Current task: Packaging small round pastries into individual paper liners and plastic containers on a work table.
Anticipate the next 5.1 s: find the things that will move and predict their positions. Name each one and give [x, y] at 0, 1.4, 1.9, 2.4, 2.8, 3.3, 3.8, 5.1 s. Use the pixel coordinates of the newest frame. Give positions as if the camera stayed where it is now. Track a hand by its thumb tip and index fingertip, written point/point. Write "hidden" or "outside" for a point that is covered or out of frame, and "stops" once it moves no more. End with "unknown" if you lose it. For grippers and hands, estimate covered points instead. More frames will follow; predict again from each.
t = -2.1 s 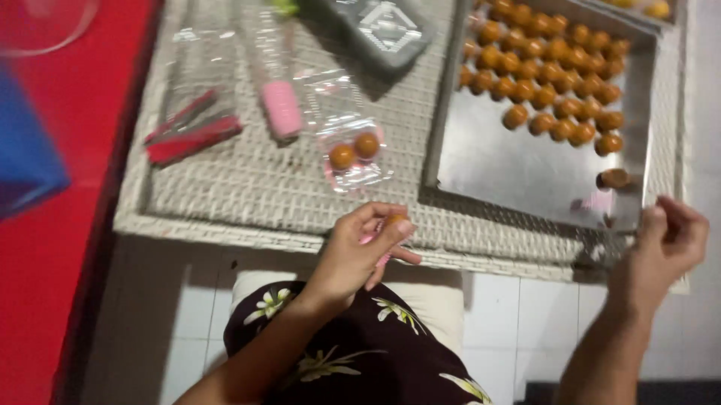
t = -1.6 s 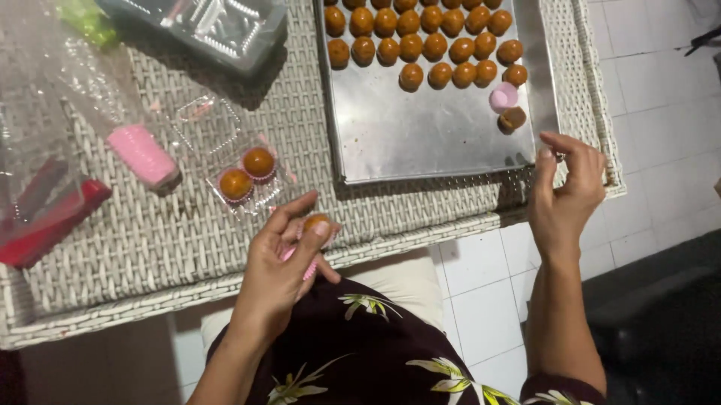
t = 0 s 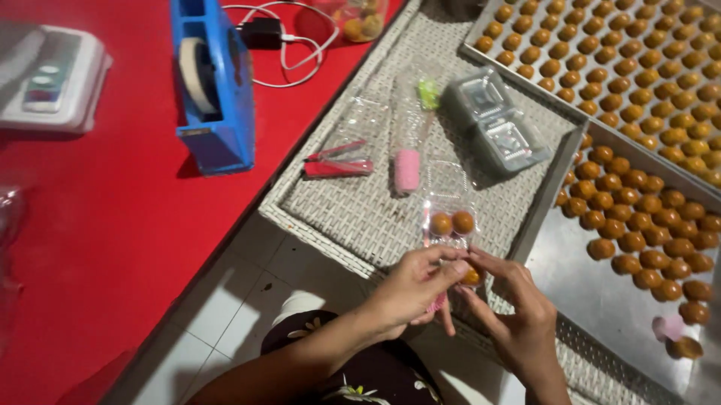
round golden pastry in pink liner: [471, 273] [470, 263] [469, 274] [470, 277] [483, 290] [469, 280] [464, 272] [470, 245]
small stack of pink paper liners: [435, 301] hidden hidden hidden [129, 188] [329, 270] [421, 304] hidden
right hand: [459, 295]/[471, 258] [461, 287]/[484, 254] [459, 298]/[481, 269] [456, 296]/[476, 269] [461, 307]/[486, 279] [446, 299]/[473, 270] [457, 288]/[469, 266] [465, 258]/[474, 240]

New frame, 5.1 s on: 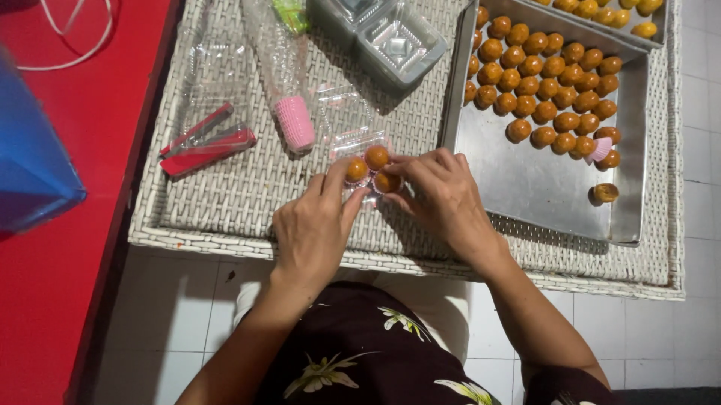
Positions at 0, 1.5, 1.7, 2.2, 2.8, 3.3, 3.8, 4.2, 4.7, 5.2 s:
small stack of pink paper liners: hidden hidden [327, 209] [354, 236] [359, 234] [360, 237] [363, 234] [369, 235] [373, 239] [375, 242]
left hand: [367, 193]/[353, 162] [360, 185]/[351, 164] [351, 181]/[348, 156] [330, 200]/[340, 175] [361, 237]/[365, 193] [348, 226]/[367, 194] [354, 223]/[372, 191] [374, 240]/[377, 197] [385, 243]/[391, 208] [387, 245]/[393, 227]
right hand: [389, 194]/[390, 172] [383, 173]/[380, 154] [377, 194]/[374, 175] [354, 259]/[355, 245] [377, 237]/[372, 208] [370, 240]/[371, 220] [376, 239]/[371, 219] [380, 245]/[380, 231] [382, 241]/[387, 236] [382, 246]/[391, 237]

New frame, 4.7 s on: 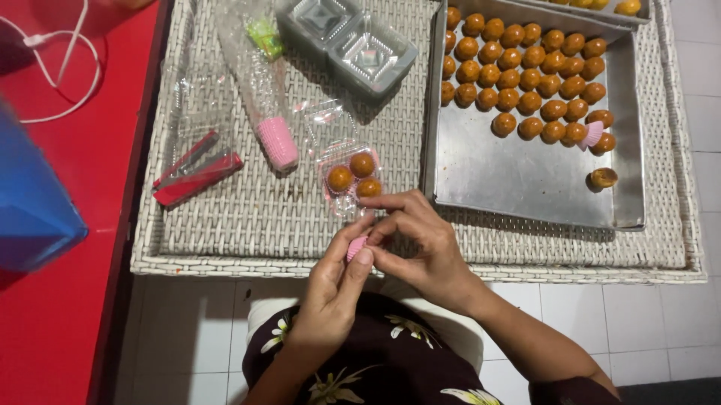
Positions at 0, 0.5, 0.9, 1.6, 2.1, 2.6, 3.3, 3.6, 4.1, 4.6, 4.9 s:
round golden pastry: [504, 124] [504, 124] [504, 124] [504, 124] [504, 124] [505, 125] [415, 196] [360, 230] [358, 242] [359, 259] [361, 256]
small stack of pink paper liners: [357, 249] [360, 252] [364, 259] [358, 271] [335, 262] [330, 257] [340, 250] [343, 255] [351, 274] [355, 284] [354, 288]
single pink paper liner: hidden hidden hidden [366, 246] [351, 236] [346, 227] [358, 223] [359, 230] [358, 247] [362, 268] [353, 246]
left hand: [368, 252]/[375, 216] [373, 253]/[379, 235] [362, 240]/[368, 239] [364, 244]/[382, 244] [330, 233]/[355, 219] [323, 227]/[348, 212] [335, 224]/[357, 196] [340, 228]/[358, 202] [355, 244]/[363, 210] [354, 251]/[357, 215] [359, 252]/[358, 211]
right hand: [365, 250]/[371, 245] [367, 254]/[376, 245] [370, 250]/[381, 240] [367, 247]/[366, 232] [487, 151]/[502, 129] [500, 130]/[516, 128] [422, 215]/[432, 180] [370, 248]/[371, 215] [369, 261]/[370, 236] [364, 284]/[365, 255] [357, 278]/[372, 261]

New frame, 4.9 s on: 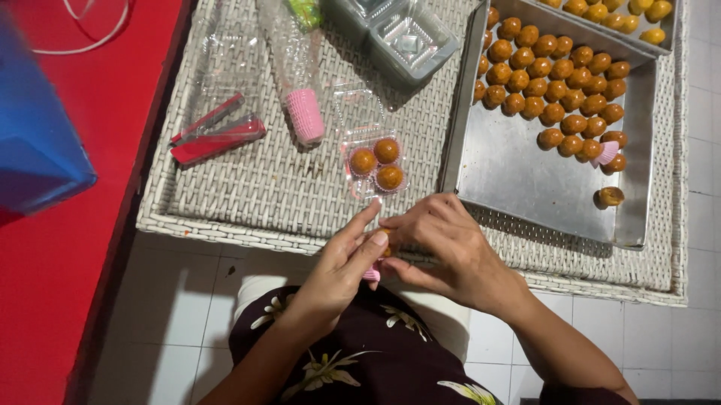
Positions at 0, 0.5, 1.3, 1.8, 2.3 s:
round golden pastry: [385, 242] [370, 186] [367, 182] [370, 182] [374, 185]
small stack of pink paper liners: [371, 273] [328, 256] [328, 244] hidden hidden
single pink paper liner: [374, 231] [364, 192] [361, 189] [365, 190] [372, 192]
left hand: [383, 237]/[380, 198] [334, 218]/[347, 202] [349, 224]/[355, 211] [356, 212]/[356, 199] [331, 183]/[315, 173]
right hand: [383, 263]/[400, 247] [374, 192]/[372, 189] [374, 190]/[374, 186] [382, 189]/[379, 179] [445, 86]/[460, 49]

